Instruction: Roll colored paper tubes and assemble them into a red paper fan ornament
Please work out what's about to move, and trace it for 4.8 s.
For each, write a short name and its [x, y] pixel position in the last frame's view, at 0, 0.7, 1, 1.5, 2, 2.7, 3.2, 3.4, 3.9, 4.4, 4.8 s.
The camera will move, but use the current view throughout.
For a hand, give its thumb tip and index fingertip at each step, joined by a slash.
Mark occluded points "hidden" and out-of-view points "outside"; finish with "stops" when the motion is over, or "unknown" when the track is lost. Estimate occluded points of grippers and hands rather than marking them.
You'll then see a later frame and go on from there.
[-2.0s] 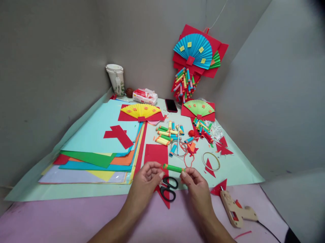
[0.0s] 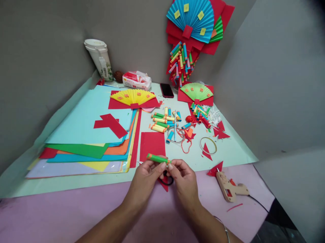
green paper tube with orange ends: [159, 159] [159, 158] [159, 160] [153, 157] [151, 157] [161, 163] [161, 164] [160, 165] [159, 165] [159, 165] [156, 162]
left hand: [168, 162]/[166, 167] [163, 158]/[163, 167] [163, 160]/[163, 165] [158, 158]/[161, 163] [154, 157]/[157, 160] [166, 169]/[169, 170] [167, 168]/[171, 167] [166, 168]/[169, 167] [163, 166]/[168, 167] [164, 167]/[169, 167] [163, 164]/[166, 161]
right hand: [169, 163]/[169, 169] [169, 166]/[169, 167] [168, 165]/[168, 169] [162, 164]/[164, 167] [158, 167]/[162, 160] [168, 157]/[159, 154] [172, 156]/[165, 159] [173, 156]/[166, 159] [173, 160]/[169, 162] [173, 159]/[169, 163] [177, 133]/[179, 138]

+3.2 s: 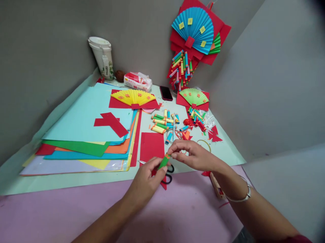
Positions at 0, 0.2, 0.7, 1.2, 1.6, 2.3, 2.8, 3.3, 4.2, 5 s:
light blue patterned pencil: [174, 126] [174, 126] [174, 126] [174, 126] [174, 126] [188, 133] [203, 161] stops
left hand: [169, 166]/[172, 166] [167, 166]/[170, 165] [165, 165]/[169, 166] [166, 166]/[170, 165] [165, 162]/[167, 160] [166, 162]/[166, 162] [167, 163]/[168, 161] stops
right hand: [174, 155]/[167, 158] [175, 155]/[168, 158] [174, 159]/[170, 161] [174, 159]/[171, 161] [177, 135]/[178, 139] [184, 133]/[185, 138] [186, 159]/[191, 160] [184, 160]/[189, 160] [189, 160]/[192, 160] [184, 159]/[189, 159]

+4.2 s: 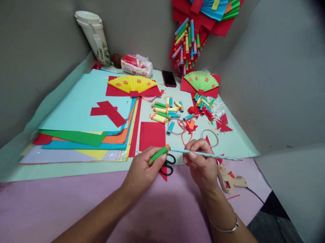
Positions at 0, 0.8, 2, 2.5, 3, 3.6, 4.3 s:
light blue patterned pencil: [205, 155] [206, 155] [207, 156] [213, 154] [206, 153] [205, 158] [191, 140]
right hand: [189, 152]/[194, 152] [185, 151]/[190, 151] [184, 151]/[188, 153] [190, 147]/[194, 150] [185, 150]/[190, 150] [182, 153]/[186, 153] [181, 144]/[177, 147]

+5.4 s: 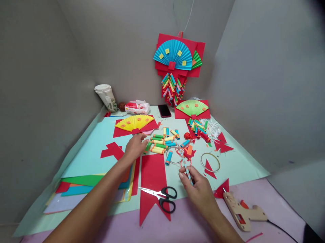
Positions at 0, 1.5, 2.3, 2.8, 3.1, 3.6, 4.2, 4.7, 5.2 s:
light blue patterned pencil: [186, 167] [192, 171] [191, 173] [192, 169] [193, 169] [192, 170] stops
yellow paper tube with orange ends: hidden hidden [164, 138] [164, 138] [164, 138] [164, 138] [165, 139] [159, 127] [163, 127]
left hand: [148, 140]/[147, 137] [157, 139]/[157, 139] [156, 135]/[157, 133] [151, 134]/[151, 133] [151, 136]/[152, 136] [151, 137]/[152, 138] [161, 140]/[165, 138] [159, 130]/[157, 130] [163, 135]/[161, 132]
right hand: [181, 173]/[181, 176] [188, 172]/[186, 176] stops

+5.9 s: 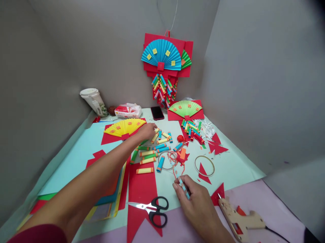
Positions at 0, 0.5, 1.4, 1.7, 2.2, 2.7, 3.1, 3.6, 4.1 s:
red glue pen with white cap: hidden [152, 123] [153, 121] [149, 119] [154, 122] [155, 119] [160, 128] [160, 132] [163, 129]
left hand: [158, 132]/[157, 129] [156, 127]/[155, 124] [153, 125]/[150, 123] [151, 124]/[149, 122] [153, 126]/[151, 123] [156, 125]/[154, 122] [162, 131]/[161, 129] [163, 135]/[162, 132] [165, 133]/[165, 130]

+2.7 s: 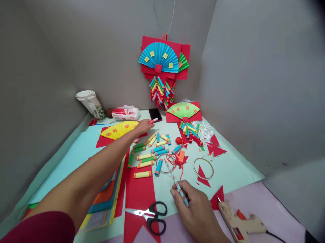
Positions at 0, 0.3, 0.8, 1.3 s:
red glue pen with white cap: [153, 121] [158, 130] [158, 134] [161, 131]
left hand: [154, 127]/[152, 125] [161, 134]/[160, 131] [161, 138]/[160, 134] [164, 135]/[163, 132]

